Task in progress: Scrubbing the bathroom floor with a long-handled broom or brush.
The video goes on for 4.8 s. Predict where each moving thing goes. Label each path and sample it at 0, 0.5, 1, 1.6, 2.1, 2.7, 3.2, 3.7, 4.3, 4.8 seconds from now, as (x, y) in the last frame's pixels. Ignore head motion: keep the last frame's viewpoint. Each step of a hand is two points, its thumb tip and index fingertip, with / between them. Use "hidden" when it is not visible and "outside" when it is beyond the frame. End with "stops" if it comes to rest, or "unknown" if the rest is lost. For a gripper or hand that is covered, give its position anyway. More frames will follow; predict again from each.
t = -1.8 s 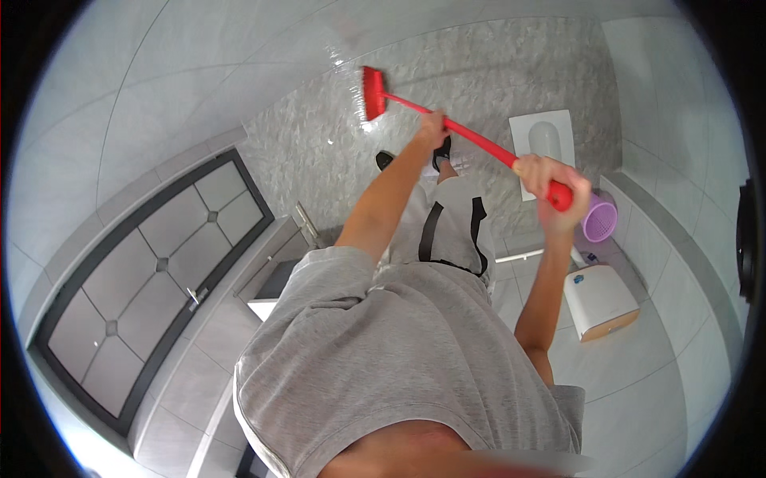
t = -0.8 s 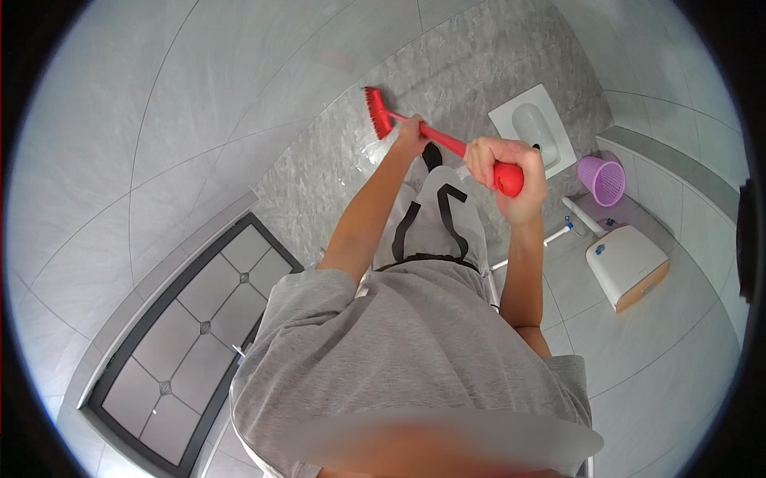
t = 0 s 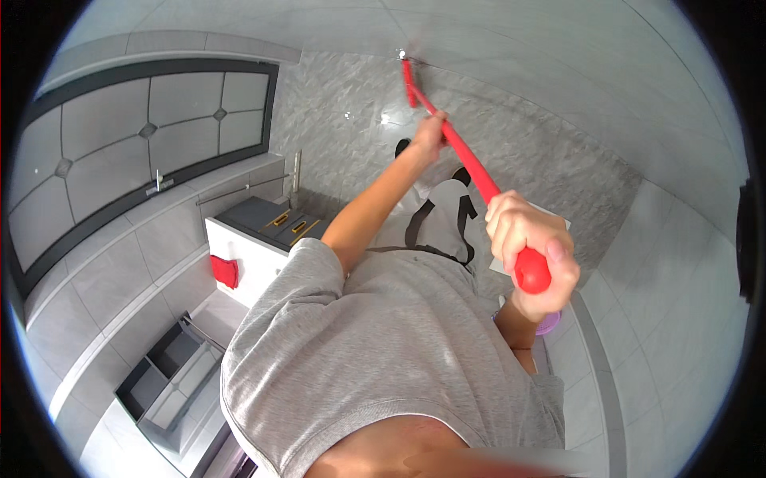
red long-handled floor brush: (455, 141) (358, 118) (413, 123) (259, 129) (319, 151) (504, 200) (543, 228) (341, 167) (350, 189) (519, 214)
left hand: (446, 111)/(449, 119) (375, 112)/(377, 119) (467, 121)/(468, 126) (300, 114)/(309, 119) (334, 138)/(340, 138) (501, 175)/(499, 176) (544, 196)/(541, 196) (360, 145)/(360, 145) (358, 174)/(357, 175) (504, 187)/(499, 183)
right hand: (554, 246)/(518, 260) (399, 135)/(389, 152) (293, 140)/(312, 168) (188, 163)/(215, 184) (316, 149)/(321, 170) (570, 293)/(546, 294) (550, 340)/(537, 331) (349, 234)/(359, 255) (376, 195)/(378, 212) (587, 299)/(568, 299)

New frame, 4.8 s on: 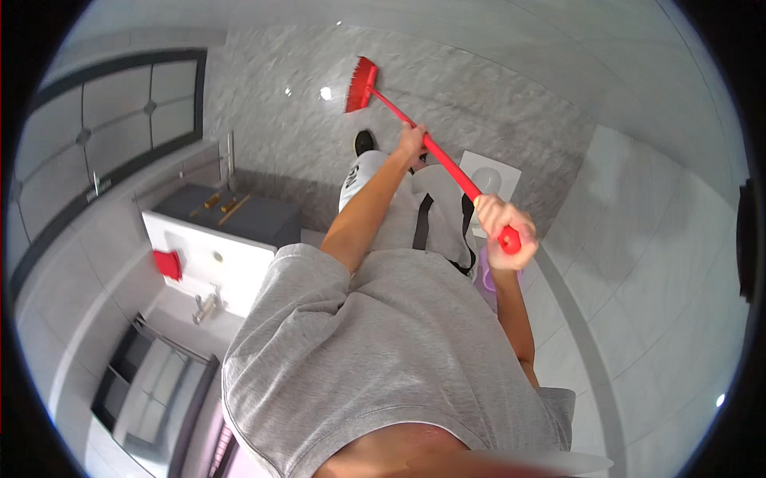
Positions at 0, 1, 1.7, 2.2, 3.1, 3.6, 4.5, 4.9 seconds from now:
red long-handled floor brush: (432, 146) (231, 118) (257, 98) (159, 112) (196, 186) (193, 174) (223, 200) (222, 197)
dark-framed frosted glass door: (84, 137) (84, 137) (84, 137) (84, 137) (84, 137) (68, 175) (80, 167) (86, 111)
left hand: (423, 127)/(418, 124) (261, 91)/(262, 90) (319, 66)/(330, 66) (219, 75)/(226, 72) (181, 185)/(183, 179) (190, 184)/(191, 181) (218, 222)/(224, 211) (219, 217)/(225, 210)
right hand: (523, 229)/(499, 233) (205, 164)/(217, 180) (140, 161)/(162, 170) (78, 188)/(91, 179) (86, 227)/(93, 224) (104, 197)/(101, 187) (119, 165)/(115, 162) (112, 119)/(109, 100)

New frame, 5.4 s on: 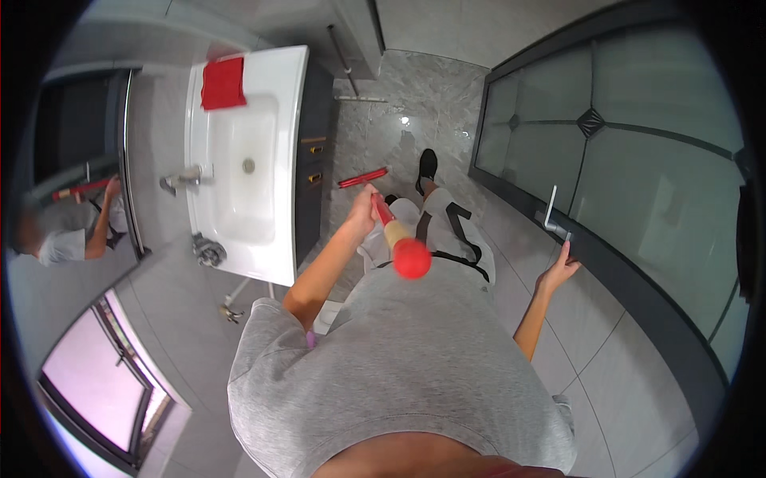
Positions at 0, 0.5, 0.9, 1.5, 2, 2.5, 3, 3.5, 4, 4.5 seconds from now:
red long-handled floor brush: (383, 212) (455, 141) (508, 20) outside outside hidden hidden hidden outside outside
dark-framed frosted glass door: (591, 123) outside stops
left hand: (376, 187)/(378, 193) (468, 96)/(467, 101) (489, 19)/(491, 23) outside outside outside outside outside outside outside
right hand: (567, 244)/(577, 242) (541, 181)/(531, 176) outside unknown

